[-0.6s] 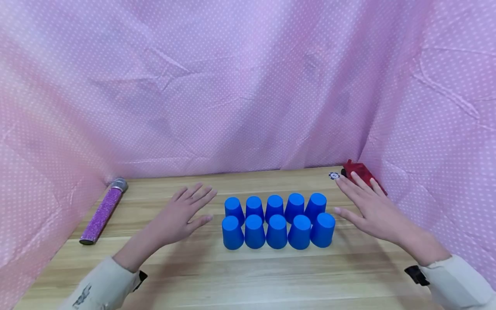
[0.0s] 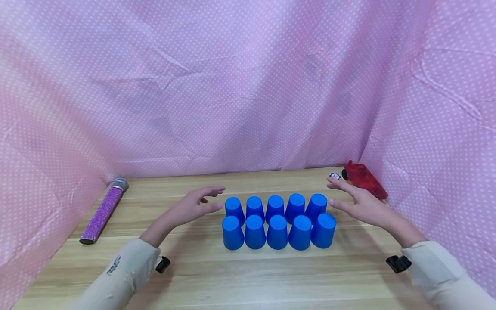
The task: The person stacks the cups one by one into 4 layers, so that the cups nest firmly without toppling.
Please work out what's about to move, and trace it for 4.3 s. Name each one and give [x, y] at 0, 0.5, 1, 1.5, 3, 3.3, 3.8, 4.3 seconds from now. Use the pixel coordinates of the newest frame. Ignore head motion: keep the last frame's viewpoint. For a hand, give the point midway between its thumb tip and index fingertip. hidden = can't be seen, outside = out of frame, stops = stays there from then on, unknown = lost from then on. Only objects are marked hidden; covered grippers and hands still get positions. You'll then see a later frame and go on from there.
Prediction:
blue plastic cup: [235, 209] [235, 209] [235, 209] [235, 209] [246, 188] [251, 182] [263, 178] [267, 182]
left hand: [221, 198] [232, 204] [234, 204] [233, 205] [245, 180] [250, 174] [262, 170] [267, 174]
right hand: [329, 191] [319, 198] [317, 200] stops

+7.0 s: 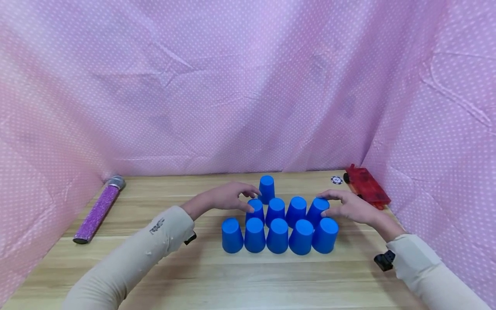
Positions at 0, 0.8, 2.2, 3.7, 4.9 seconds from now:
blue plastic cup: [318, 210] [318, 210] [319, 211] [319, 203] [291, 187]
right hand: [319, 206] [320, 206] [320, 207] [320, 194] [290, 178]

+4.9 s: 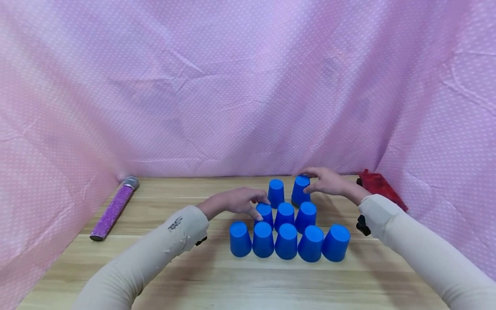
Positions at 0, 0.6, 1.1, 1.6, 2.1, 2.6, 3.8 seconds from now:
blue plastic cup: [264, 214] [264, 214] [264, 214] [264, 214] [264, 214] [264, 214] [254, 190]
left hand: [265, 214] [265, 214] [264, 214] [263, 214] [263, 214] [263, 213] [254, 179]
right hand: [300, 182] [294, 186] [293, 187] [297, 182] [310, 201] [304, 211] [303, 206]

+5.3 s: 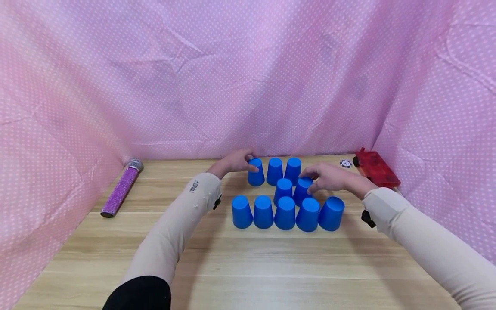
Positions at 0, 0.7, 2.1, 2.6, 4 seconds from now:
blue plastic cup: [303, 189] [303, 189] [304, 191] [306, 189] [311, 175]
left hand: [256, 164] [261, 154] [289, 188] stops
right hand: [303, 185] [303, 185] [304, 185] [308, 181] [311, 167]

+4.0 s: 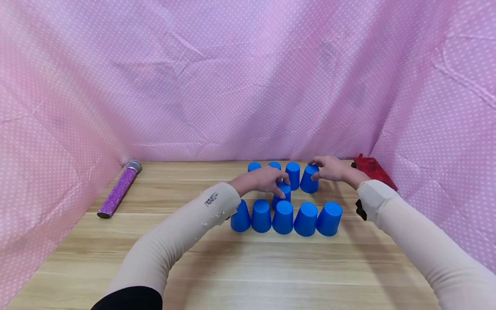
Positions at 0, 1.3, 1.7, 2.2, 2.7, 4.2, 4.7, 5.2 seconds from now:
blue plastic cup: [283, 194] [283, 194] [283, 194] [283, 194] [283, 193] [262, 154] stops
left hand: [286, 192] [286, 192] [286, 192] [286, 192] [286, 192] [261, 143] [262, 143] unknown
right hand: [310, 171] [321, 166] [333, 189] [331, 210] stops

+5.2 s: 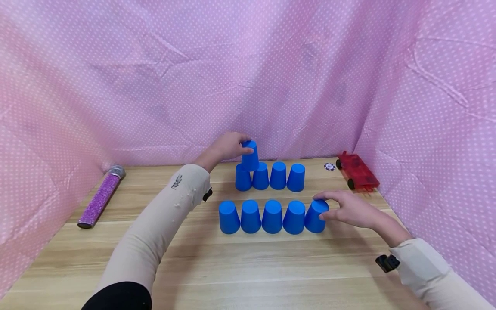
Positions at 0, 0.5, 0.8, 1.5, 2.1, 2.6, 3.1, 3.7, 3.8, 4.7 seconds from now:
blue plastic cup: [316, 216] [316, 216] [316, 216] [316, 216] [316, 216] [316, 216] [320, 200] [305, 167] [301, 165] [292, 156]
right hand: [316, 209] [316, 209] [316, 209] [318, 209] [318, 209] [317, 210] [322, 192] [307, 159] [303, 157] [293, 145]

